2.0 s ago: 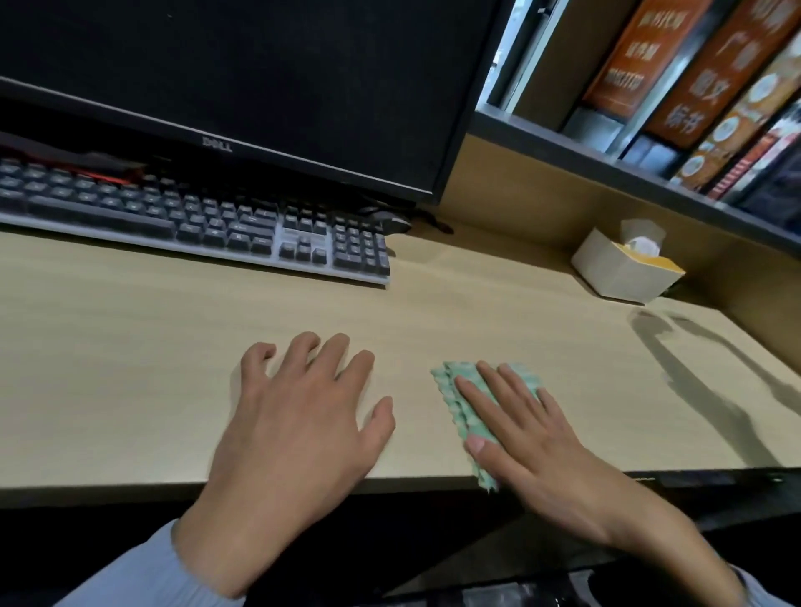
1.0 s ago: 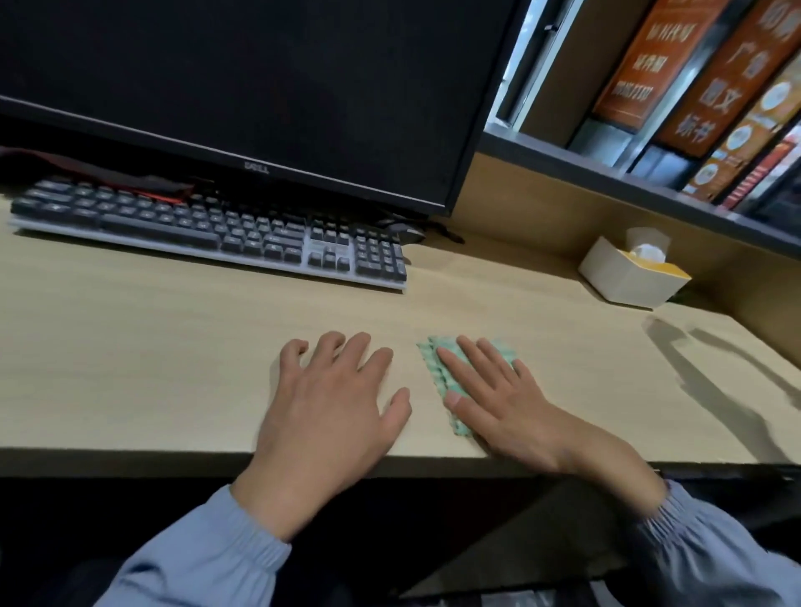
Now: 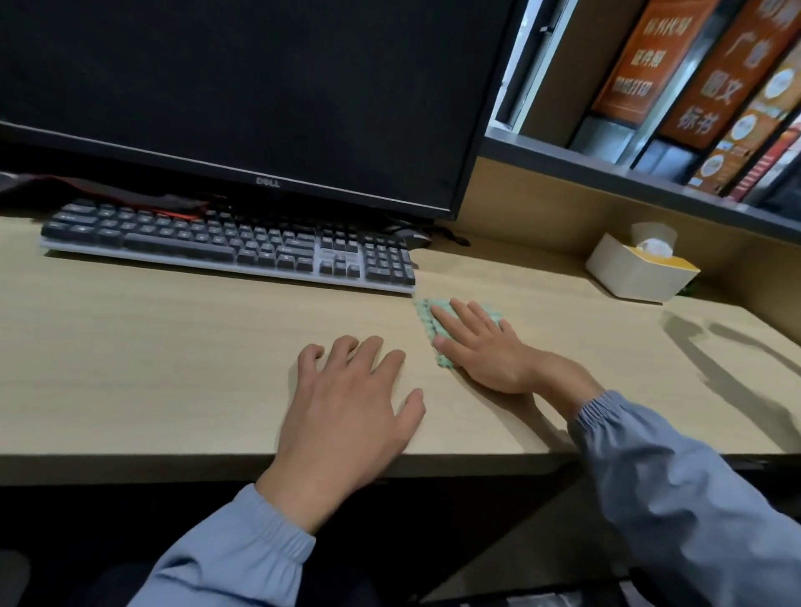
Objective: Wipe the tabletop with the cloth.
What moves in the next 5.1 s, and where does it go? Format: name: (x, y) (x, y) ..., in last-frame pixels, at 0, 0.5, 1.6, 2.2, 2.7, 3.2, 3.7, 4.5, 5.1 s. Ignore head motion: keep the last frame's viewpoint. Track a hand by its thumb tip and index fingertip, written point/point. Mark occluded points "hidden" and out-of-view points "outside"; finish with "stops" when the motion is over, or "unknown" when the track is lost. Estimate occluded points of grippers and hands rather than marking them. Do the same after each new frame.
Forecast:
green cleaning cloth: (461, 329) (507, 368) (524, 351) (498, 327) (449, 255) (480, 326) (490, 379) (453, 298) (438, 383)
left hand: (416, 389)/(395, 364) (410, 393)/(389, 370) (420, 386)/(401, 358) (408, 395)/(386, 373) (413, 385)/(392, 360) (417, 390)/(398, 360) (408, 394)/(386, 372) (413, 387)/(395, 363) (284, 373)/(277, 371)
right hand: (435, 337)/(432, 302) (490, 378)/(482, 338) (507, 361)/(499, 324) (476, 332)/(470, 302) (437, 250)/(448, 245) (458, 334)/(452, 302) (468, 393)/(459, 346) (425, 304)/(426, 279) (411, 395)/(406, 345)

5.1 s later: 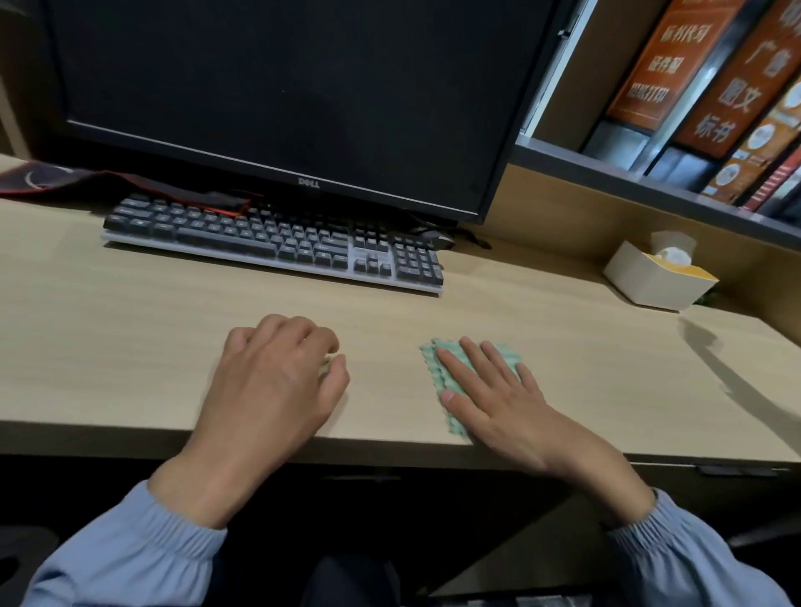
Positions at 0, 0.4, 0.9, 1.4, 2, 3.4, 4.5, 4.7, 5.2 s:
green cleaning cloth: (472, 380) (378, 322) (420, 322) (197, 303) (217, 344) (67, 377) outside outside outside
left hand: (333, 365)/(324, 363) (300, 357)/(292, 358) (182, 341)/(180, 342) (72, 331)/(70, 336) (19, 359)/(26, 359) outside outside outside outside
right hand: (447, 390)/(441, 343) (340, 329)/(346, 292) (390, 333)/(392, 294) (139, 318)/(156, 273) (197, 372)/(179, 316) (57, 422)/(15, 355) outside outside outside

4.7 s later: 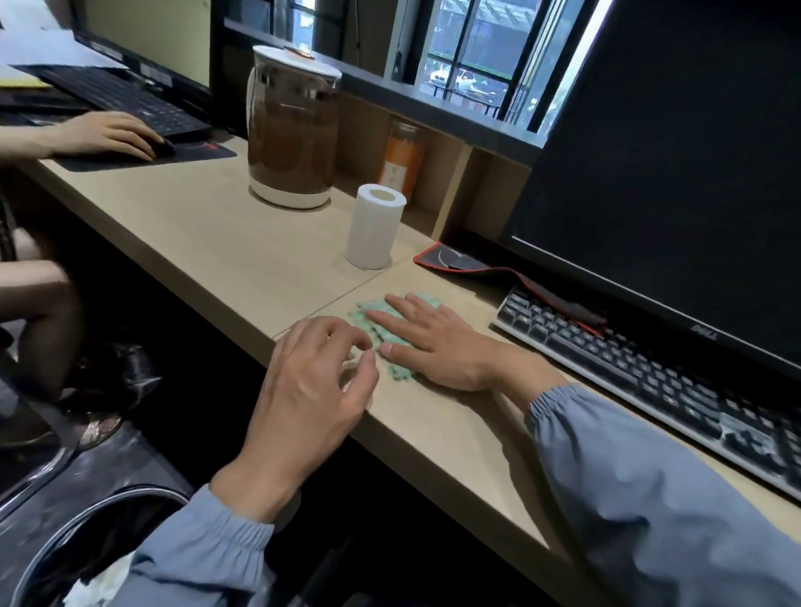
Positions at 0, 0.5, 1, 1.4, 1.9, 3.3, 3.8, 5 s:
green cleaning cloth: (398, 333) (419, 286) (433, 374) (433, 347) (431, 285) (369, 365) (341, 345) outside
left hand: (365, 358)/(363, 351) (363, 365)/(355, 357) (362, 366)/(353, 358) (354, 368)/(352, 355) (351, 369)/(352, 355) (283, 406)/(280, 393) (240, 430)/(248, 427) outside
right hand: (384, 345)/(370, 309) (400, 286)/(407, 265) (393, 381)/(403, 337) (391, 346)/(409, 312) (413, 279)/(435, 267) (320, 378)/(337, 329) (297, 363)/(309, 310) outside/(736, 601)

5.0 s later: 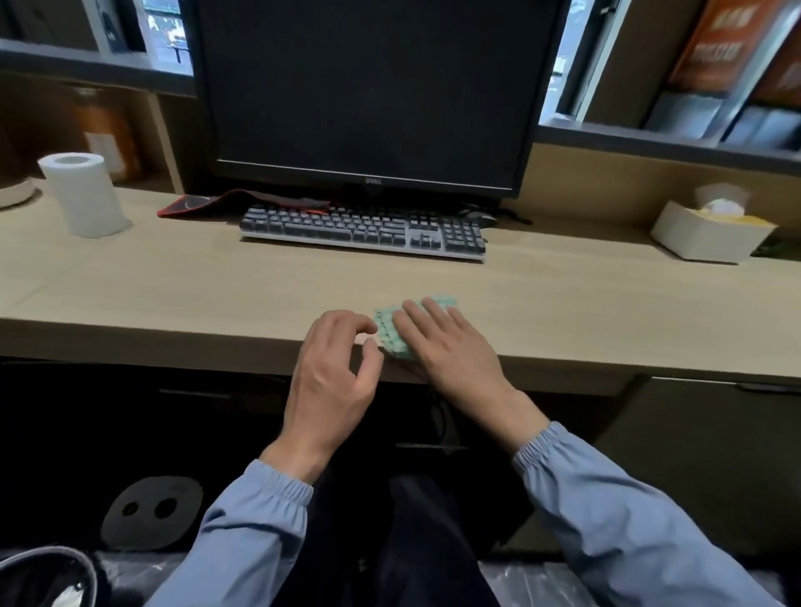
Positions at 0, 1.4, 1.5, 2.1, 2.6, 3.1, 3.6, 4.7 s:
green cleaning cloth: (414, 325) (580, 333) (577, 334) (573, 334) (548, 301) (525, 254) (603, 336) (589, 318)
left hand: (367, 342)/(370, 333) (509, 328)/(502, 320) (527, 340)/(520, 333) (527, 344)/(519, 334) (500, 321)/(485, 318) (502, 318)/(482, 317) (495, 322)/(476, 322) (519, 303)/(500, 288)
right hand: (415, 356)/(407, 314) (564, 360)/(555, 321) (583, 343)/(567, 318) (561, 342)/(545, 312) (524, 298)/(518, 276) (510, 253)/(510, 241) (601, 334)/(584, 310) (566, 313)/(558, 288)

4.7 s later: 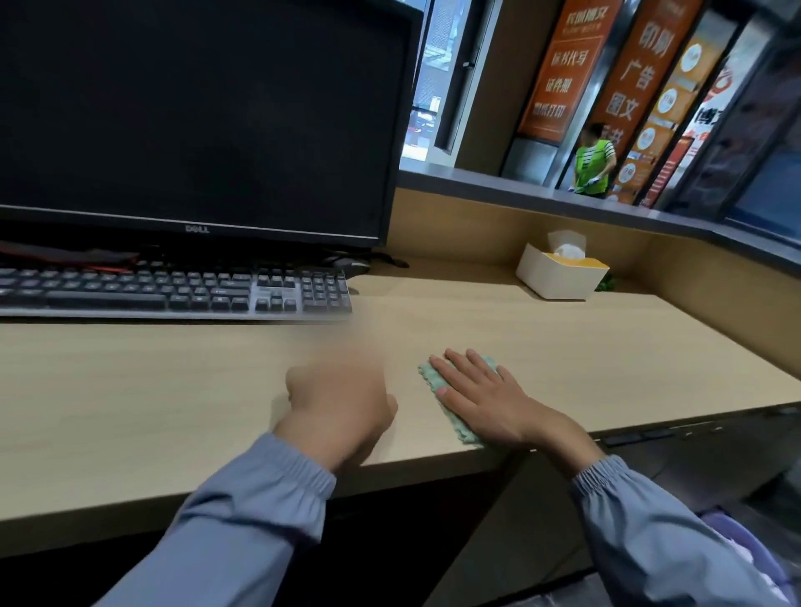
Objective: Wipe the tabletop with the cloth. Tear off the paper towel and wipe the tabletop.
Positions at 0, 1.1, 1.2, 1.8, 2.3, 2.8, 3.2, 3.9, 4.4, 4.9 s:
green cleaning cloth: (463, 395) (404, 277) (403, 278) (410, 289) (415, 303) (408, 285) (403, 281) (378, 284) hidden hidden
left hand: (386, 386)/(366, 364) (343, 383)/(366, 349) (344, 382)/(367, 348) (343, 385)/(366, 348) (342, 384)/(365, 349) (344, 385)/(367, 349) (346, 381)/(363, 346) (8, 318)/(25, 312) outside outside
right hand: (441, 386)/(432, 353) (392, 273)/(401, 272) (392, 271)/(402, 271) (394, 285)/(401, 273) (397, 298)/(401, 283) (391, 279)/(399, 274) (387, 272)/(397, 269) (186, 256)/(196, 275) outside outside

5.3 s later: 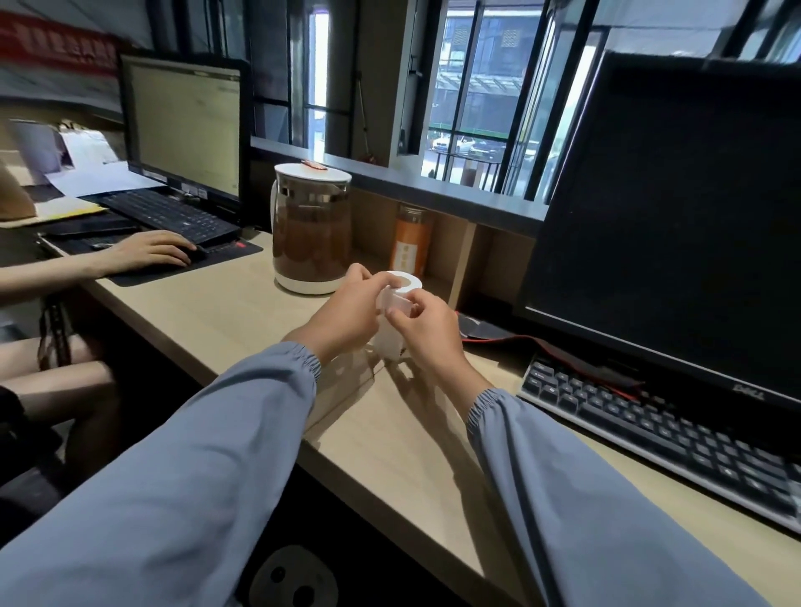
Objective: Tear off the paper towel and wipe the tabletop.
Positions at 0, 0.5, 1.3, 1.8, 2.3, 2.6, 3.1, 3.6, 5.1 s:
white paper towel sheet: hidden (441, 326) (466, 327) (442, 357) (441, 351) (443, 353) (395, 399) (391, 400) (420, 389)
left hand: (383, 312)/(400, 280) (385, 318)/(397, 284) (402, 305)/(405, 278) (402, 305)/(394, 274) (371, 343)/(363, 333) (369, 362)/(369, 364) (360, 363)/(370, 368) (357, 358)/(368, 365) (375, 364)/(377, 361)
right hand: (388, 307)/(394, 299) (451, 313)/(459, 305) (472, 322)/(480, 324) (420, 379)/(416, 358) (421, 365)/(415, 343) (424, 368)/(422, 343) (373, 446)/(366, 397) (364, 433)/(361, 389) (387, 421)/(393, 382)

